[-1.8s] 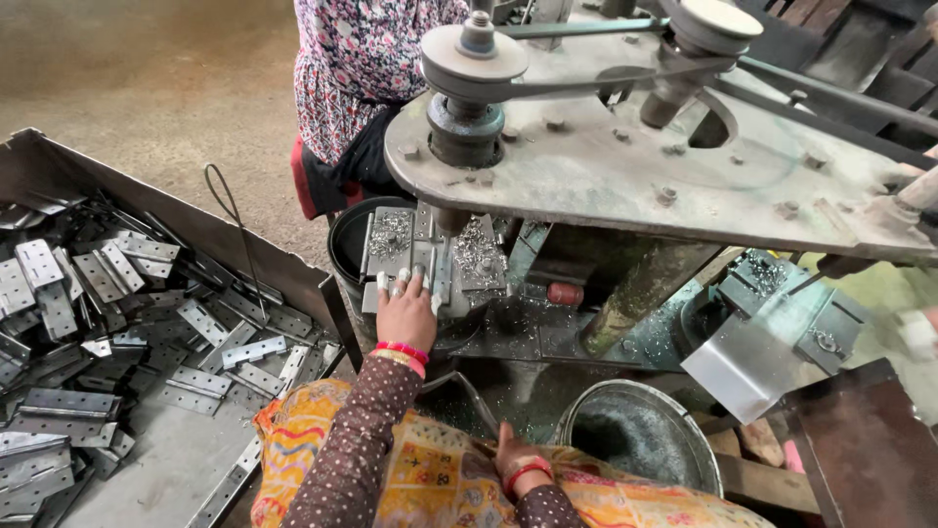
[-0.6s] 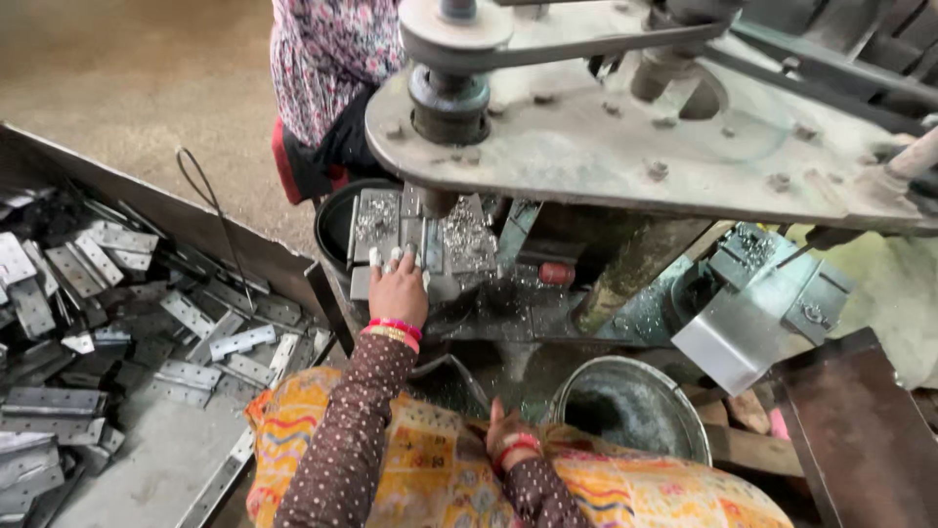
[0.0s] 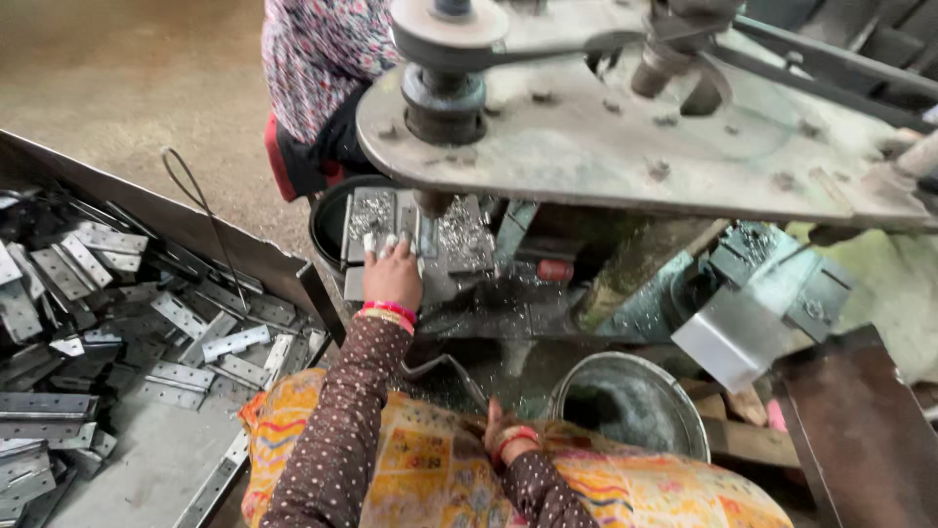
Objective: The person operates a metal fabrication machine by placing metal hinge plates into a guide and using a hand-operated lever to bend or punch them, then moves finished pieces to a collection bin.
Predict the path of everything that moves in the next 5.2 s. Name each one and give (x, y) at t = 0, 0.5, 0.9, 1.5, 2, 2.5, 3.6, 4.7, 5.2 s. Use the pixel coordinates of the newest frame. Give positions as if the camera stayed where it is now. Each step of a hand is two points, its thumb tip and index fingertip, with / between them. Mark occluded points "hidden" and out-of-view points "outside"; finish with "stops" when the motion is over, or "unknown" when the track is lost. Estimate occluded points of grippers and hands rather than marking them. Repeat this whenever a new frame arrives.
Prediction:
bent metal lever handle: (465, 378) (464, 378) (469, 363) (468, 359) (464, 363) (464, 373) stops
steel hinge plate: (418, 235) (414, 228) (417, 240) (394, 235) (387, 276) (414, 256) (414, 248) (416, 232) (413, 223)
left hand: (411, 277)/(412, 276) (414, 259)/(416, 256) (414, 281)/(416, 279) (404, 251)/(400, 246) (424, 308)/(389, 289) (422, 290)/(410, 275) (415, 280)/(414, 277) (411, 269)/(411, 268) (413, 265)/(412, 265)
right hand: (489, 430)/(500, 416) (488, 422)/(503, 420) (492, 403)/(508, 393) (485, 392)/(501, 376) (482, 393)/(498, 378) (497, 414)/(506, 408) (496, 421)/(504, 406) (489, 410)/(500, 402) (498, 415)/(508, 401)

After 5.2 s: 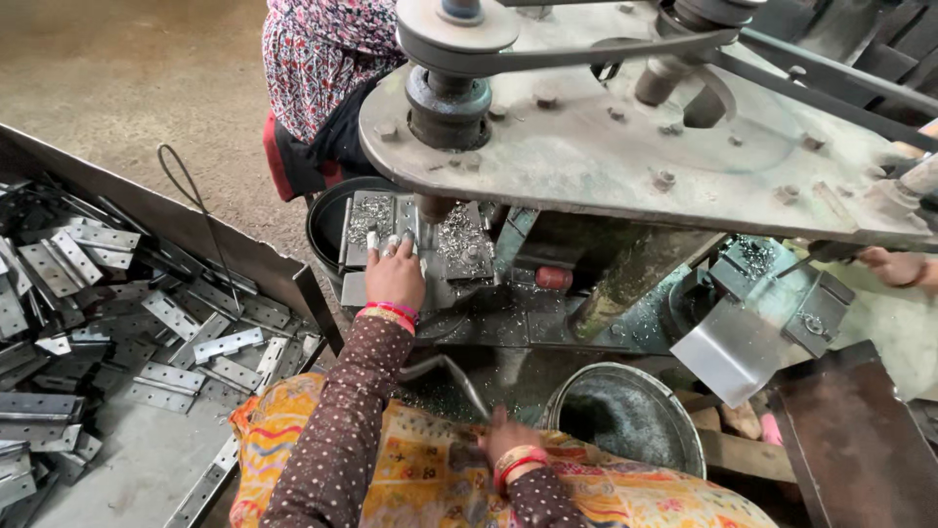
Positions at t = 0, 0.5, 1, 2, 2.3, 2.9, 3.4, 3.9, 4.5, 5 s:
bent metal lever handle: (460, 380) (467, 359) (457, 350) (474, 352) (466, 355) (470, 359) stops
steel hinge plate: (199, 491) (190, 486) (182, 481) (150, 447) (141, 441) (161, 520) (174, 502) (413, 275) (416, 261) (416, 252)
left hand: (414, 267)/(412, 267) (235, 357)/(232, 326) (166, 486)/(162, 468) (150, 466)/(136, 443) (144, 468)/(127, 440) outside/(165, 520) (155, 510)/(153, 495) (411, 316)/(413, 294) (421, 288)/(414, 274) (418, 287)/(413, 277)
right hand: (494, 421)/(505, 406) (485, 397)/(502, 386) (480, 384)/(495, 366) (489, 383)/(505, 368) (486, 389)/(501, 373) (487, 392)/(502, 376) (483, 393)/(497, 374) (487, 395)/(502, 379) (484, 401)/(499, 383) (488, 407)/(510, 396)

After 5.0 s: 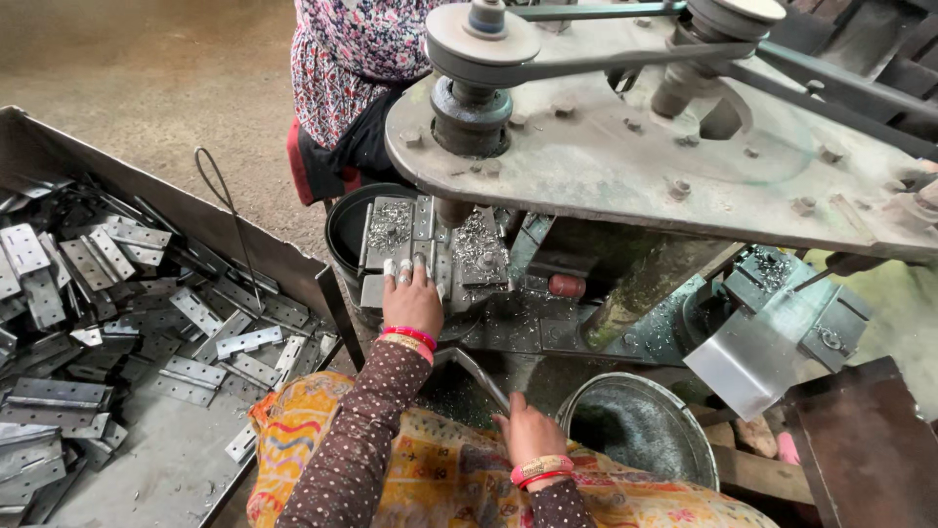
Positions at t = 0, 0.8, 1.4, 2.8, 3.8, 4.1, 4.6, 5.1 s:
steel hinge plate: (429, 261) (428, 246) (426, 244) (432, 269) (432, 276) (430, 267) (420, 233) (417, 261)
left hand: (430, 295)/(425, 285) (428, 285)/(424, 278) (425, 280)/(424, 267) (434, 322)/(432, 317) (429, 315)/(423, 296) (430, 298)/(425, 290) (412, 282)/(408, 275) (417, 312)/(414, 301)
right hand: (496, 416)/(518, 406) (513, 418)/(521, 406) (496, 438)/(513, 418) (497, 410)/(511, 395) (491, 409)/(507, 397) (491, 415)/(509, 405) (501, 428)/(509, 419) (496, 419)/(514, 413)

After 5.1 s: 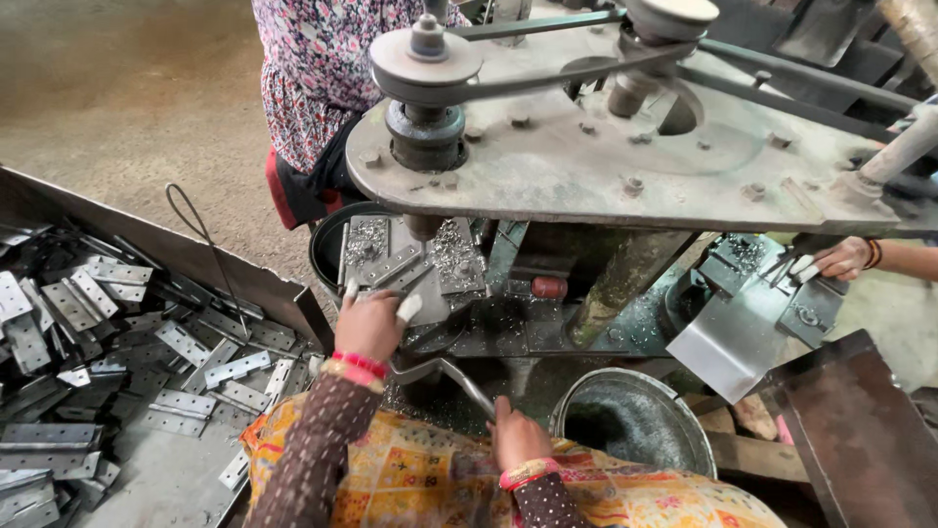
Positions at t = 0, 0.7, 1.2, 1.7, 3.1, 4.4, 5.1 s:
steel hinge plate: (399, 271) (409, 265) (413, 271) (411, 261) (410, 256) (398, 250) (395, 231)
left hand: (402, 321)/(399, 311) (396, 290)/(392, 283) (416, 303)/(414, 299) (413, 300)/(411, 297) (405, 286)/(404, 285) (410, 296)/(409, 288) outside
right hand: (488, 421)/(505, 414) (487, 418)/(503, 411) (491, 421)/(503, 407) (494, 416)/(508, 438) (484, 438)/(497, 413) (492, 425)/(504, 431) (485, 395)/(505, 381)

